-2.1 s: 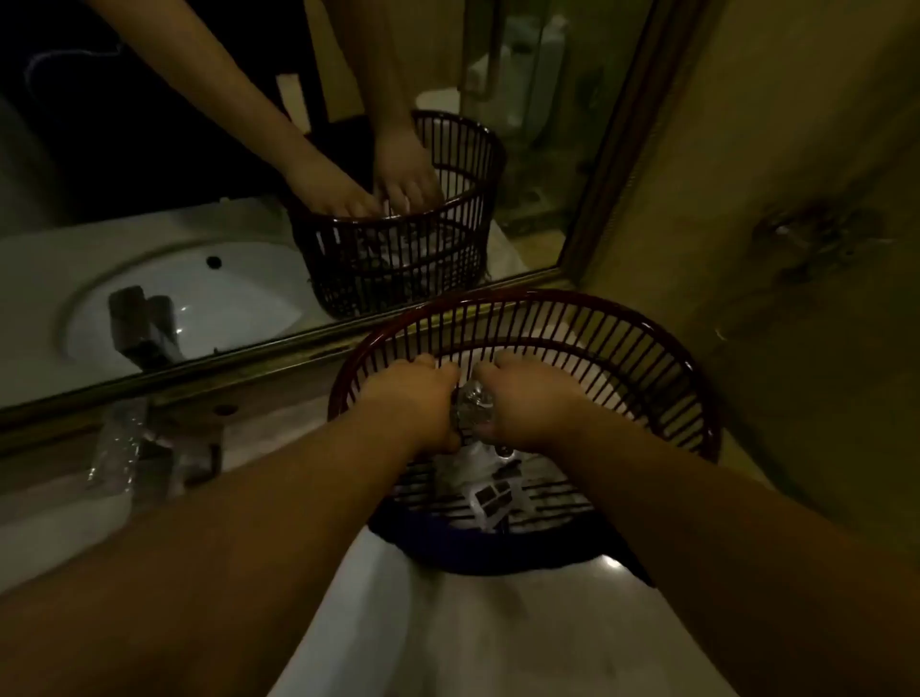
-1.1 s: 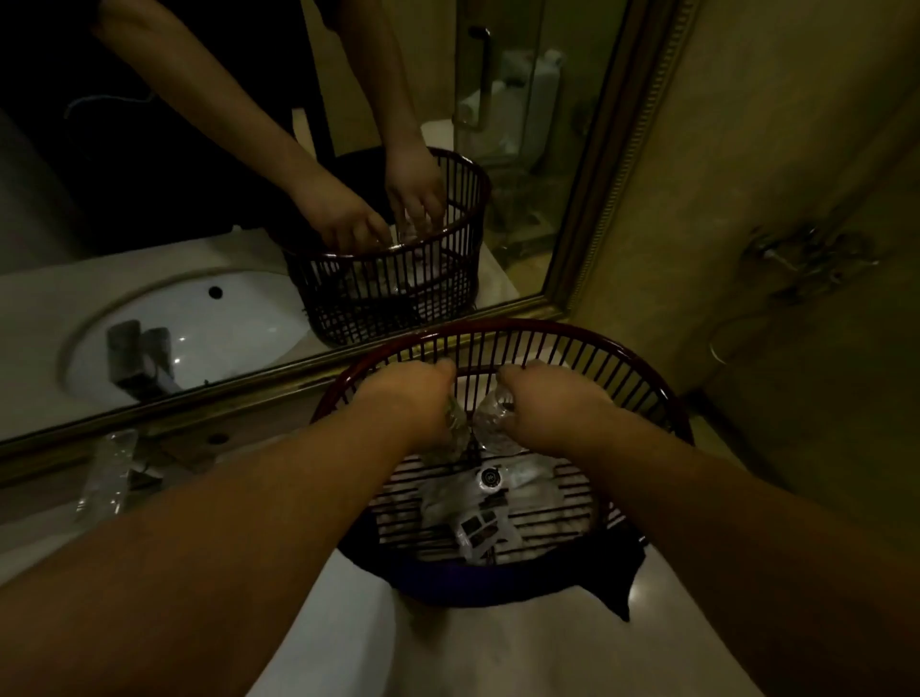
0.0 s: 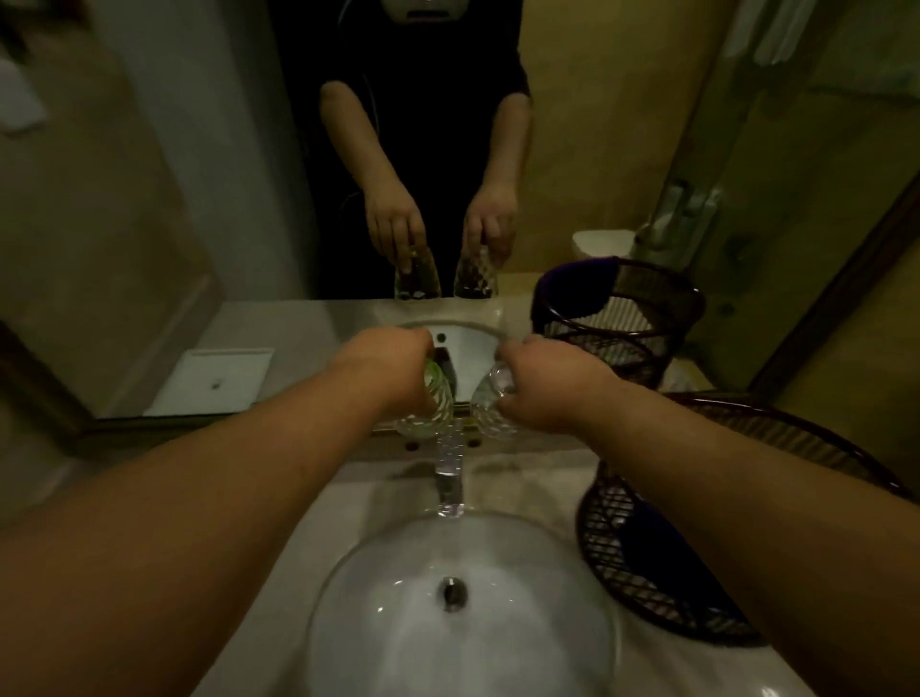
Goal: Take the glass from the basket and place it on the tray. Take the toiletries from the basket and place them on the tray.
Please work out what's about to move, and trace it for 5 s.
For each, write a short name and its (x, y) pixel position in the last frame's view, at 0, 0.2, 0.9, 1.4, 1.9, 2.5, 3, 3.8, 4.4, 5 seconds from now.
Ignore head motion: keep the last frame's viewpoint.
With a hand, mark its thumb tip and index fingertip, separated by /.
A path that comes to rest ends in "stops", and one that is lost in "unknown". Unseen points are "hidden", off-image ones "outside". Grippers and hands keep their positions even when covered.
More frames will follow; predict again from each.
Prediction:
green drinking glass: (427, 402) (291, 424) (51, 508) (81, 491) (98, 492) (58, 488) hidden hidden hidden hidden
clear drinking glass: (493, 401) (348, 420) (70, 490) (87, 490) (89, 487) (138, 475) (192, 462) hidden hidden hidden
bunch of long toiletry packets: (713, 529) (713, 529) (713, 529) (713, 529) (713, 529) (713, 529) (713, 529) (713, 529) (713, 529) (699, 497)
left hand: (434, 406)/(427, 352) (318, 423)/(313, 370) (75, 511)/(88, 463) (90, 491)/(105, 465) (96, 491)/(116, 465) (194, 482)/(193, 462) (485, 438)/(473, 416) (710, 503)/(695, 487) (681, 511)/(667, 499) (673, 503)/(655, 494)
right hand: (493, 397)/(496, 356) (379, 410)/(384, 365) (145, 496)/(156, 462) (153, 494)/(152, 455) (151, 492)/(148, 453) (202, 482)/(231, 453) (505, 434)/(524, 412) (739, 512)/(741, 500) (688, 539)/(674, 520) (682, 508)/(684, 513)

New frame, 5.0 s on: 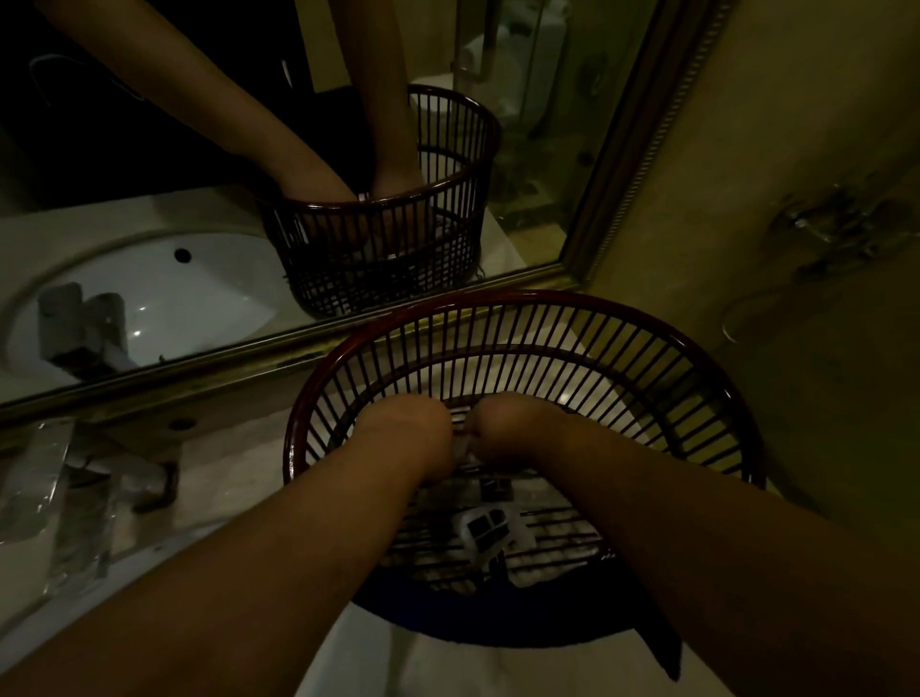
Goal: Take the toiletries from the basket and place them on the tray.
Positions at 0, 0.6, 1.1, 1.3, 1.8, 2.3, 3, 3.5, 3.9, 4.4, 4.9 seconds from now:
small round wrapped soap: (510, 475) (510, 475) (510, 475) (510, 475) (510, 475) (510, 475) (510, 475) hidden hidden hidden (500, 376)
bunch of long toiletry packets: (463, 453) (466, 403) (448, 398) (449, 401) (452, 399) (447, 389) (453, 400) (446, 389) (455, 396) (452, 387) (474, 341)
small white sachet with black label: (490, 527) (490, 527) (490, 527) (490, 527) (490, 527) (490, 527) (485, 536) (459, 451) (443, 473) (451, 458) (461, 438)
left hand: (448, 455)/(430, 443) (502, 415)/(476, 390) (445, 431)/(434, 418) (442, 430)/(431, 410) (462, 425)/(431, 408) (483, 402)/(446, 396) (445, 434)/(433, 407) (458, 435)/(432, 393) (464, 441)/(436, 391) (445, 434)/(431, 376) (500, 383)/(473, 348)
right hand: (472, 449)/(480, 450) (484, 378)/(478, 395) (475, 434)/(476, 436) (488, 494)/(490, 491) (494, 483)/(499, 469) (472, 434)/(455, 428) (482, 521)/(487, 510) (478, 419)/(456, 420) (505, 444)/(489, 418) (494, 440)/(496, 430) (490, 382)/(490, 374)

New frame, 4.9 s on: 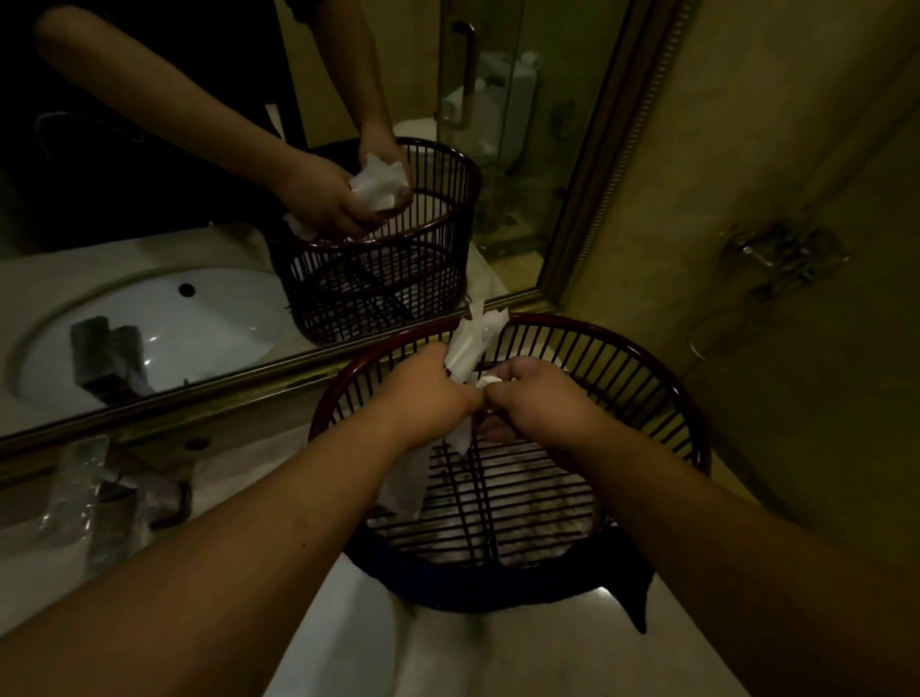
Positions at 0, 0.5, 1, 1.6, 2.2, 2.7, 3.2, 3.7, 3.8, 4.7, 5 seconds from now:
small round wrapped soap: (489, 382) (212, 334) outside outside outside outside stops
bunch of long toiletry packets: (466, 356) (141, 275) outside outside outside outside outside outside outside outside outside
small white sachet with black label: (459, 435) (144, 422) hidden hidden hidden outside outside outside outside outside outside
left hand: (489, 391)/(465, 364) (177, 341)/(171, 299) outside outside outside outside outside outside outside outside outside
right hand: (480, 392)/(480, 385) (202, 346)/(198, 342) outside outside outside outside outside outside outside outside outside

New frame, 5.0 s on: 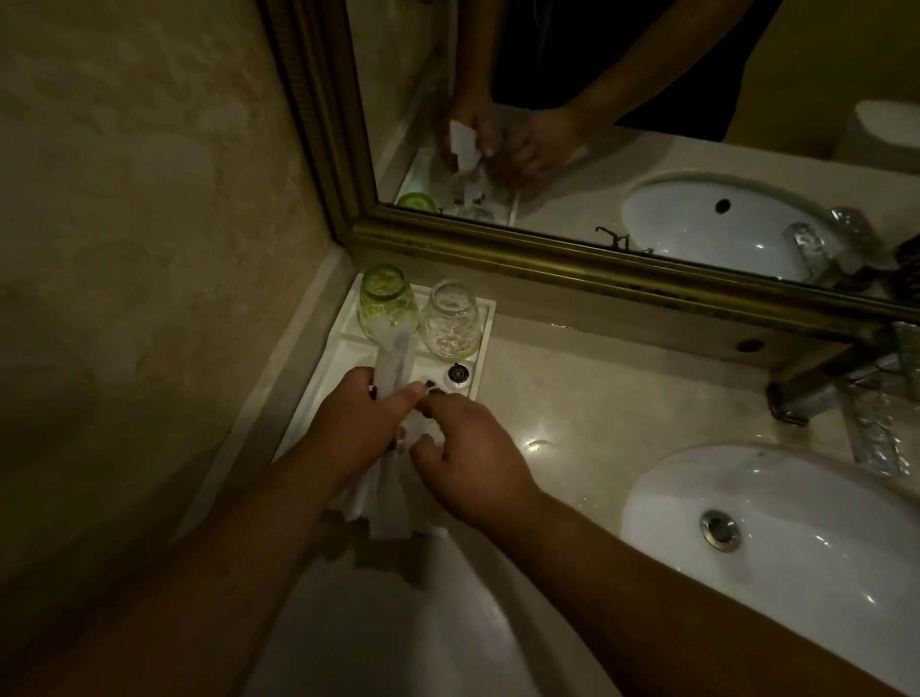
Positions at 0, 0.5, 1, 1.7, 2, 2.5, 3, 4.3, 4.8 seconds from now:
bunch of long toiletry packets: (391, 381) (397, 402) (388, 406) (391, 415) (394, 422) (386, 421) (411, 414) (366, 417) (357, 409)
left hand: (418, 379)/(399, 386) (394, 410)/(385, 389) (369, 405)/(373, 388) (350, 401)/(342, 386) (332, 424)/(345, 406) (353, 430)/(360, 401) (394, 399)/(400, 406) (363, 437)/(362, 418) (364, 455)/(374, 431)
right hand: (419, 440)/(409, 406) (391, 431)/(400, 419) (380, 429)/(395, 421) (387, 435)/(388, 418) (390, 439)/(393, 426) (385, 440)/(384, 421) (406, 434)/(402, 419) (380, 419)/(387, 389) (377, 444)/(365, 425)

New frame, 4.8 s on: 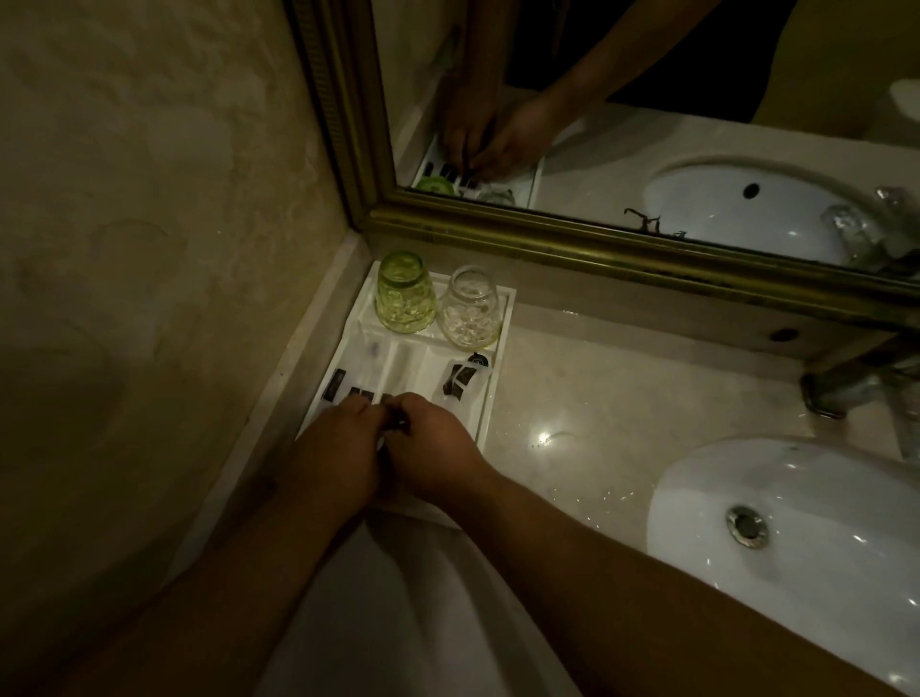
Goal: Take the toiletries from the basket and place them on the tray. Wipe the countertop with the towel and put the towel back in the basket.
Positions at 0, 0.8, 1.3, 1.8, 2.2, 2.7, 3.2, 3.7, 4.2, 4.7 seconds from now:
bunch of long toiletry packets: (375, 398) hidden hidden hidden hidden hidden (378, 419) stops
purple towel: hidden outside outside outside outside outside (864, 474) (569, 509) (590, 438) (586, 542)
left hand: (383, 445)/(392, 421) outside outside outside outside outside (582, 377)/(580, 372) (434, 594)/(360, 527) (429, 609)/(357, 533) (427, 608)/(356, 536)
right hand: (396, 434)/(383, 415) outside outside outside outside outside outside (527, 572)/(533, 527) (540, 463)/(543, 412) (552, 626)/(532, 559)

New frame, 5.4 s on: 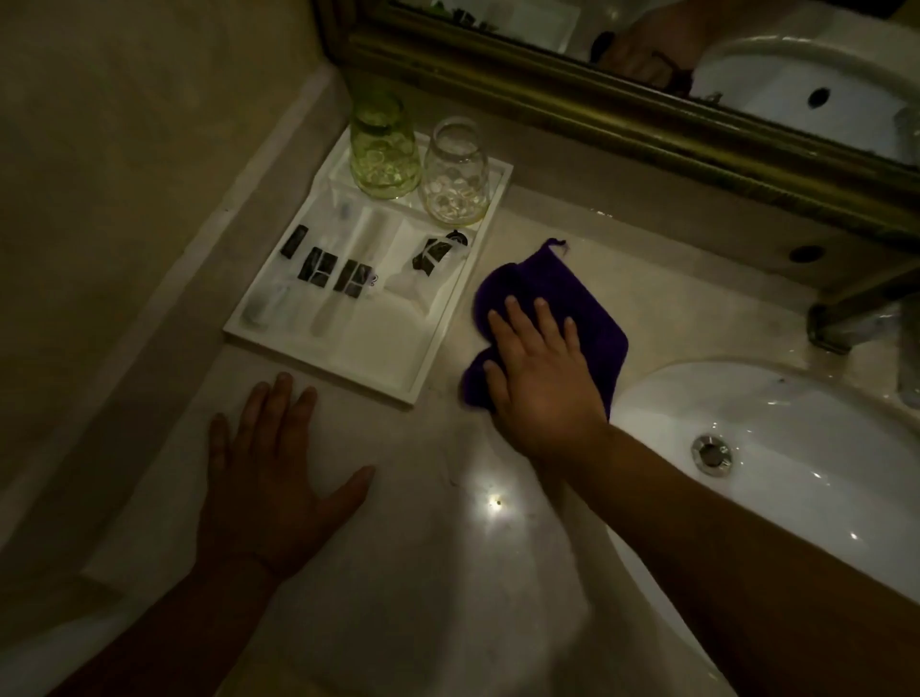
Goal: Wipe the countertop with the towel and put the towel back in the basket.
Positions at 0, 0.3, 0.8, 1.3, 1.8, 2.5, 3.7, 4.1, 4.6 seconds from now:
purple towel: (549, 328) (495, 437) (541, 390) (608, 312) (466, 425) (607, 356) (485, 427) (521, 441) (767, 460)
left hand: (365, 470)/(304, 395) (362, 464)/(303, 391) (361, 465)/(303, 394) (362, 465)/(306, 393) (363, 465)/(306, 393) (359, 466)/(304, 397) (359, 466)/(302, 394) (374, 460)/(346, 429) (712, 402)/(703, 403)
right hand: (492, 358)/(498, 312) (437, 518)/(429, 453) (513, 445)/(494, 398) (572, 340)/(587, 308) (407, 490)/(409, 430) (597, 402)/(593, 357) (506, 394)/(520, 369) (529, 386)/(540, 378) outside/(846, 336)

